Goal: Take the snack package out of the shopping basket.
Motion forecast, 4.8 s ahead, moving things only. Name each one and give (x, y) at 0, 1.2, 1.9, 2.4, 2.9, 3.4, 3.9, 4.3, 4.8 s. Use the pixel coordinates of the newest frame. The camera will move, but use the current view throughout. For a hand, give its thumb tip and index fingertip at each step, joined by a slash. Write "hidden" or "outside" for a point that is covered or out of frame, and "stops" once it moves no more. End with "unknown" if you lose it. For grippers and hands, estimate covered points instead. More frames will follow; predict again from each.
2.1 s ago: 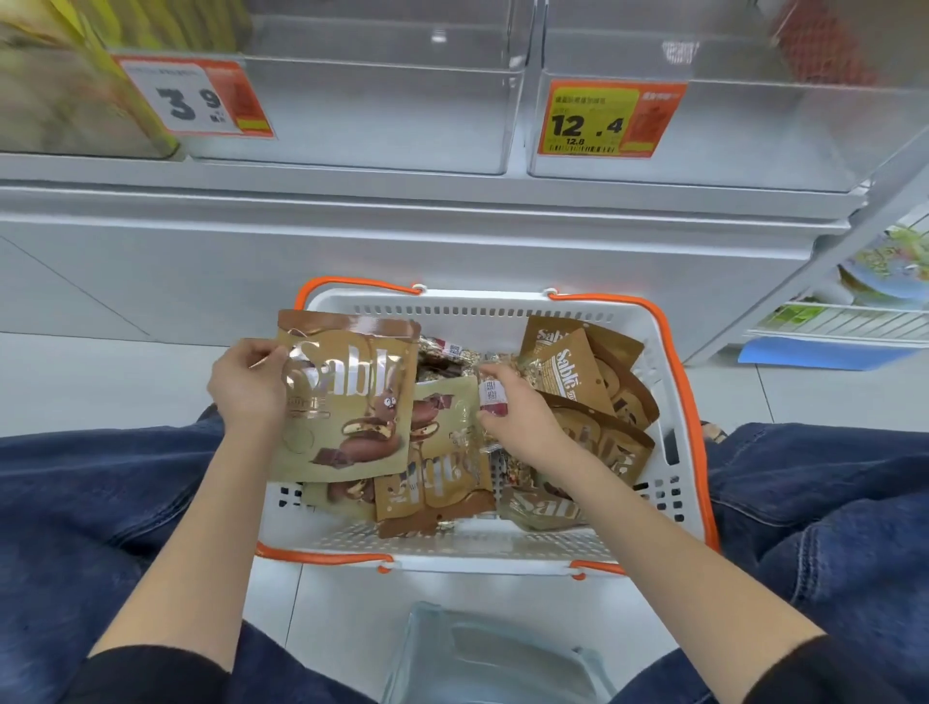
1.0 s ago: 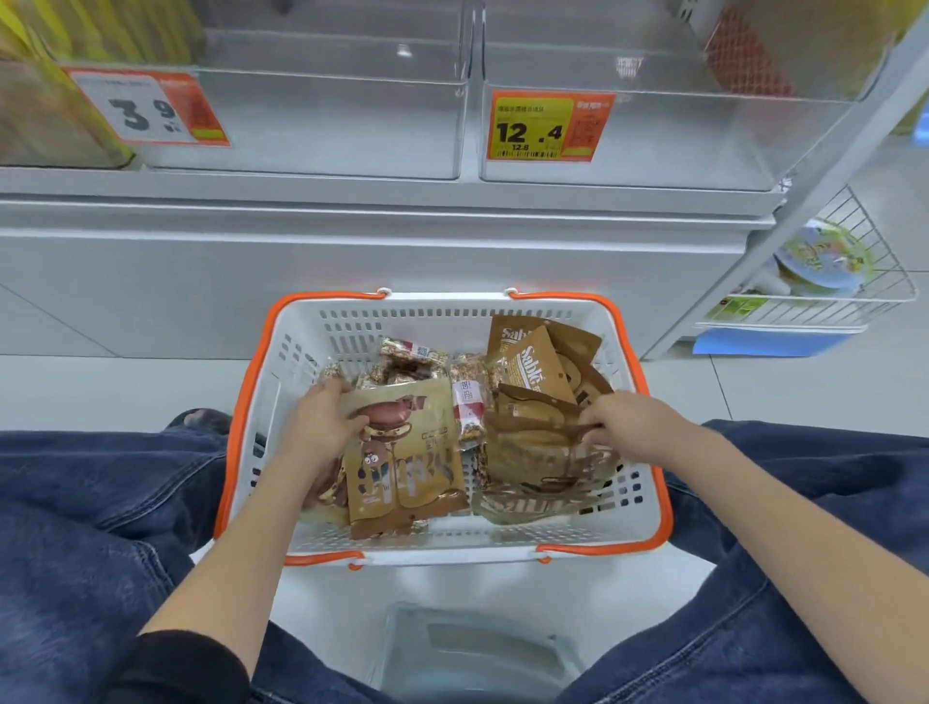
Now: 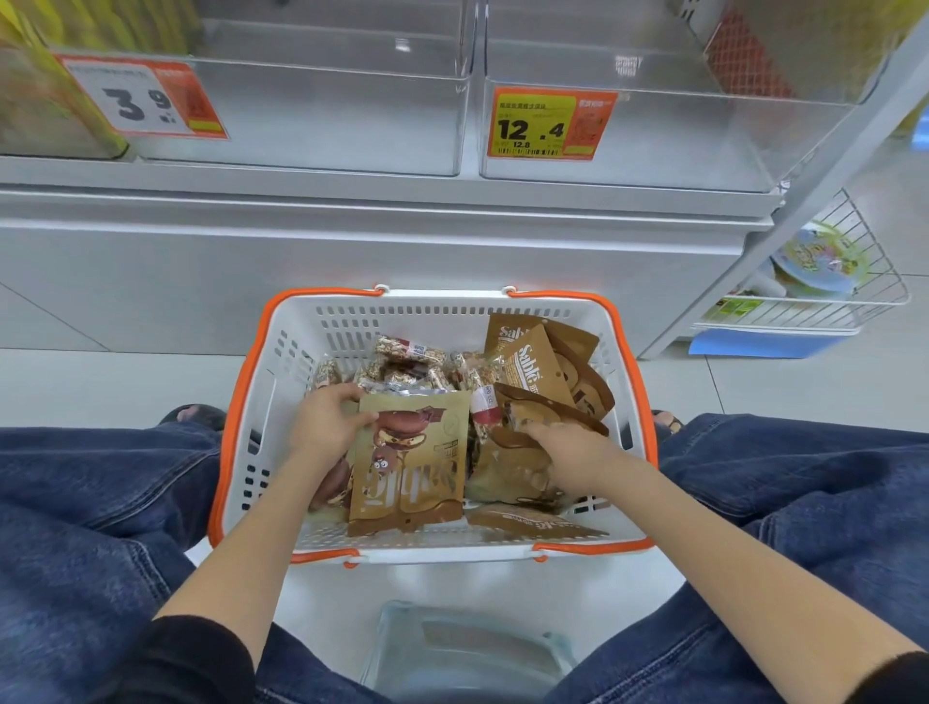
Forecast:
brown Sablé snack pouches: (409, 457) (352, 365) (366, 333) (513, 359) (547, 449) (534, 436) (541, 412) (536, 411) (533, 412)
brown Sablé snack pouch: (525, 450) (564, 375) (541, 445) (541, 481) stops
pile of clear-wrapped nut bars: (414, 370) (414, 370) (414, 370) (414, 370) (414, 370) (386, 417) (401, 393) (402, 407) (400, 415)
left hand: (375, 410)/(363, 395) (318, 327)/(307, 323) (311, 308)/(307, 305) (443, 353)/(432, 348) (491, 501)/(487, 495) (427, 444)/(453, 426) (486, 451)/(510, 391) (468, 416)/(475, 380) (450, 401)/(471, 364)
right hand: (546, 463)/(517, 424) (602, 353)/(589, 354) (568, 457)/(526, 446) (588, 325)/(577, 308) (565, 435)/(560, 437) (546, 480)/(538, 467) (581, 378)/(575, 371) (591, 382)/(581, 371) (581, 388)/(573, 372)

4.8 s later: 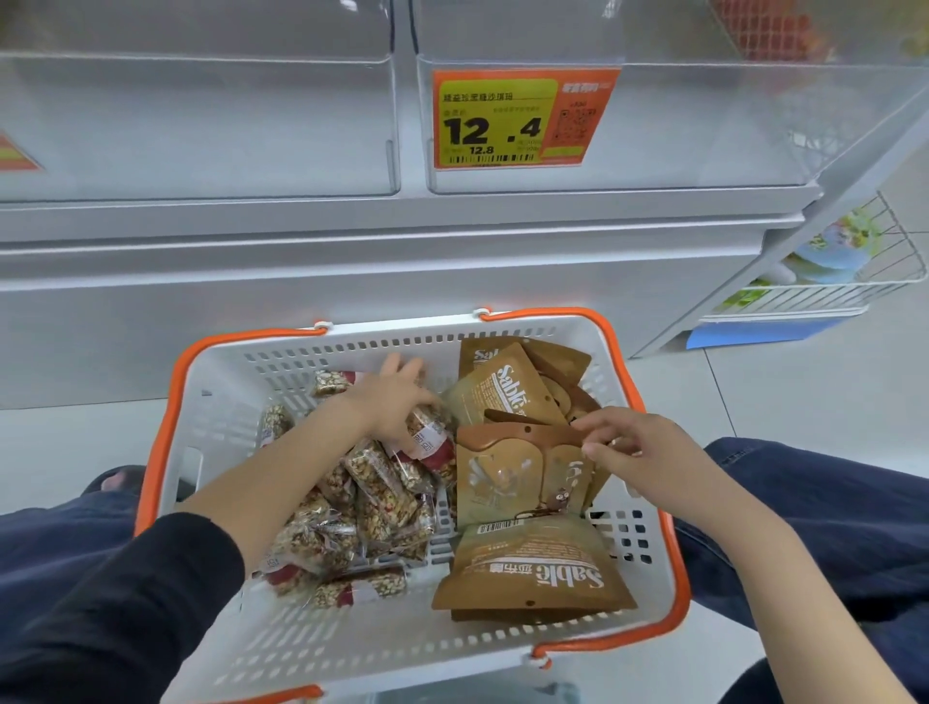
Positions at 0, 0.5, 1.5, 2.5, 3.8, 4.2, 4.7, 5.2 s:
brown Sablé snack pouches: (523, 473) (511, 486) (518, 473) (522, 502) (524, 488) (510, 424) (378, 448) (364, 426)
brown Sablé snack pouch: (505, 389) (505, 389) (505, 389) (467, 425) (480, 539) stops
pile of clear-wrapped nut bars: (363, 486) (335, 518) (319, 474) (312, 525) (299, 569) hidden hidden hidden
left hand: (423, 450)/(446, 397) (307, 501)/(296, 464) (446, 450)/(470, 437) (269, 489)/(256, 484) (351, 486)/(348, 451) (428, 450)/(428, 378) (342, 385)/(368, 366) (270, 313)/(262, 299)
right hand: (579, 444)/(568, 423) (542, 435)/(528, 419) (547, 516)/(537, 518) (479, 446)/(460, 406) (545, 492)/(549, 459) (538, 378)/(569, 399) (386, 327)/(384, 355) (506, 315)/(537, 317)

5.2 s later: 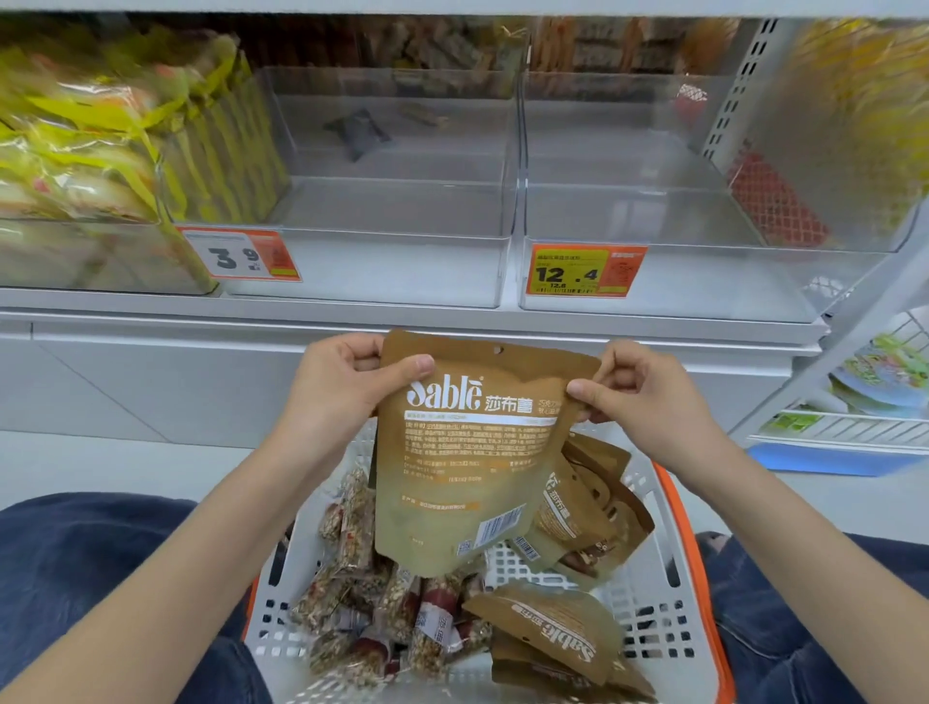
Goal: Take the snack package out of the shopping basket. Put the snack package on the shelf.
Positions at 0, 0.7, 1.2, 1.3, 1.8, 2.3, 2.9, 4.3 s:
brown Sablé snack pouches: (467, 447) (456, 438) (485, 497) (492, 500) (505, 547) (445, 365) (386, 208) (347, 161)
left hand: (430, 364)/(425, 356) (442, 360)/(435, 337) (501, 420)/(498, 407) (504, 430)/(517, 401) (488, 435)/(488, 414) (383, 292)/(368, 255) (240, 189)/(234, 172) (256, 179)/(245, 113)
right hand: (568, 387)/(590, 391) (537, 364)/(552, 366) (555, 387)/(534, 389) (556, 398)/(530, 407) (497, 430)/(501, 430) (577, 309)/(532, 302) (440, 59)/(403, 46) (401, 187)/(403, 126)

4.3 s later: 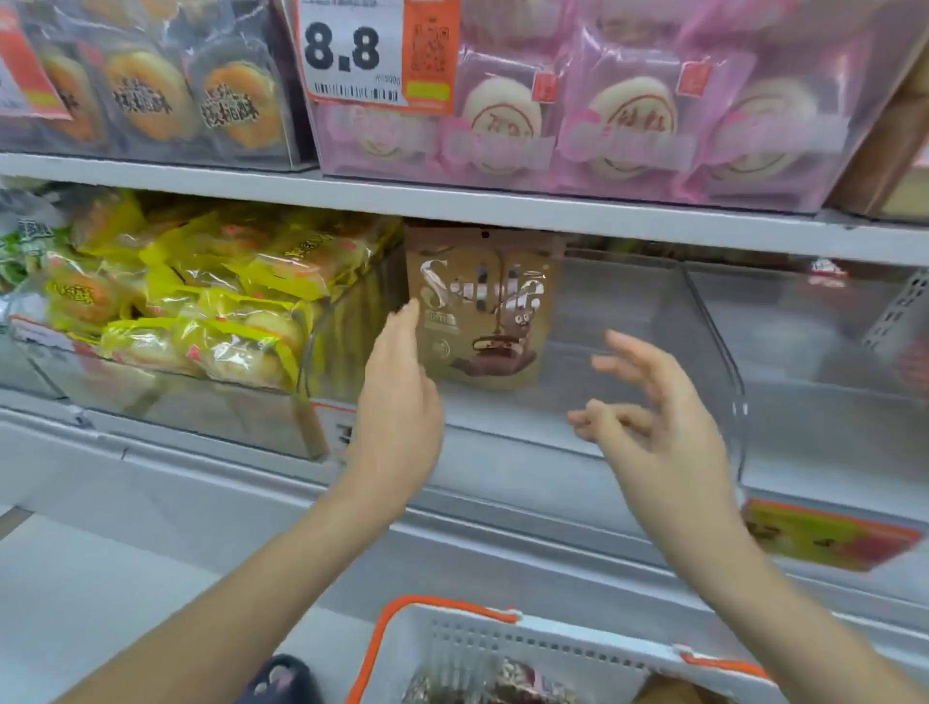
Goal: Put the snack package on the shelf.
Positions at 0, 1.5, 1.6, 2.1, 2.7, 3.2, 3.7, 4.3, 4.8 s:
brown Sablé snack pouch: hidden outside outside outside outside (660, 574) (447, 361) (472, 345) (469, 347)
left hand: (408, 359)/(412, 293) outside outside outside outside (543, 596)/(581, 586) (393, 371)/(380, 344) (417, 386)/(433, 389) (513, 583)/(512, 515)
right hand: (585, 402)/(600, 338) outside outside outside outside (784, 486)/(771, 469) (517, 335)/(484, 327) (519, 325)/(546, 273) (662, 458)/(658, 396)

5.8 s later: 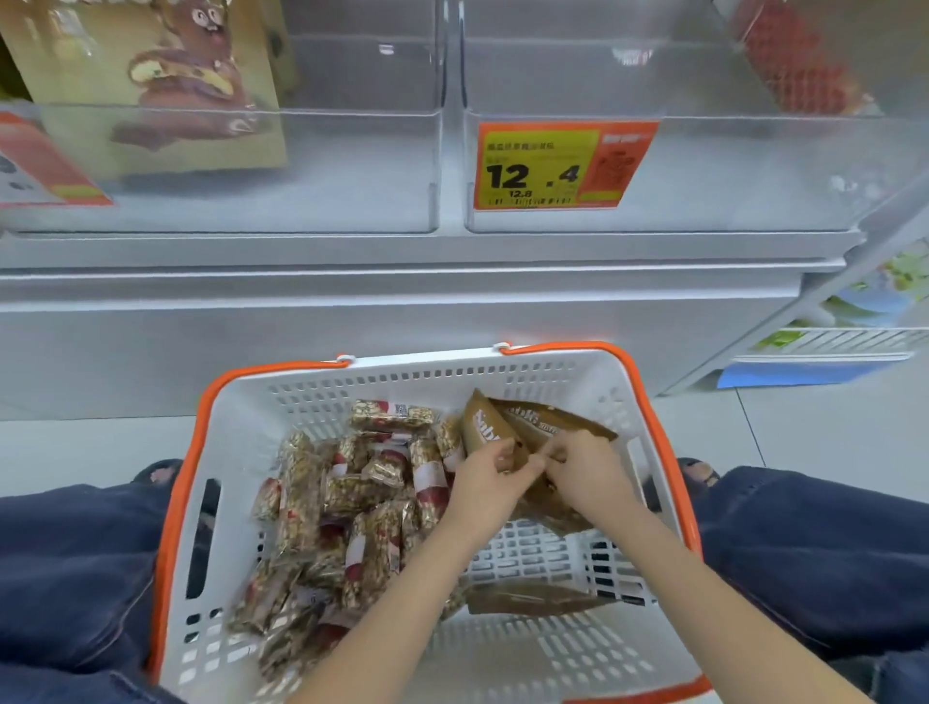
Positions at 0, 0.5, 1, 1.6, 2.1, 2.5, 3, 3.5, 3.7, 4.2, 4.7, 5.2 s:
brown Sablé snack pouch: (501, 443) (459, 481) (428, 453) (386, 569) (223, 369) (168, 204) outside outside (114, 49) (141, 71) (156, 83) (125, 74)
brown Sablé snack pouch: (559, 424) (559, 424) (541, 457) (550, 404) stops
left hand: (542, 458)/(516, 436) (435, 478)/(446, 475) (390, 415)/(407, 403) (325, 403)/(380, 416) outside outside unknown
right hand: (542, 452)/(537, 465) (525, 487)/(541, 516) (556, 468)/(565, 486) (440, 408)/(402, 397) (305, 229)/(296, 180) outside unknown

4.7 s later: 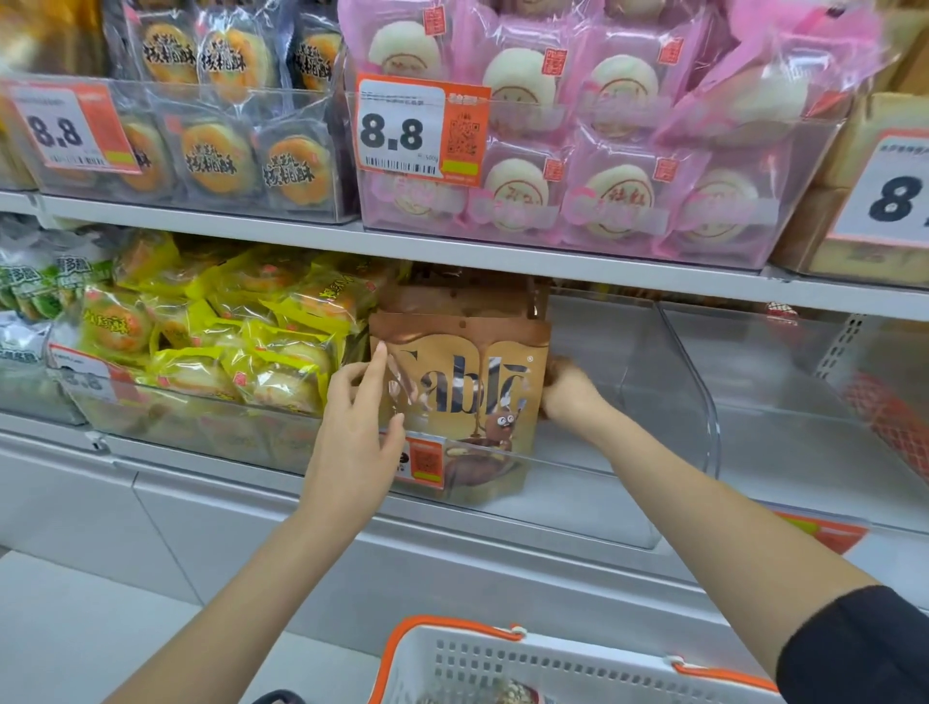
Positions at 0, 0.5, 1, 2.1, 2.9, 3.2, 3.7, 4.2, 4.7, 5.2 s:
brown Sablé snack pouch: (457, 399) (449, 397) (431, 375) stops
brown Sablé snack pouch: outside outside outside outside outside outside (539, 606) (562, 326) (562, 416) (552, 415)
brown Sablé snack pouch: outside outside outside outside outside outside outside (682, 405) (616, 474) hidden
left hand: (398, 411)/(378, 336) (407, 436)/(382, 371) outside outside outside outside (583, 609)/(625, 599) (543, 384)/(553, 361) (513, 435)/(492, 400) outside
right hand: (529, 388)/(514, 385) (577, 421)/(574, 395) outside outside outside (677, 674)/outside (672, 608)/(689, 580) (716, 314)/(716, 297) (730, 438)/(768, 363) outside

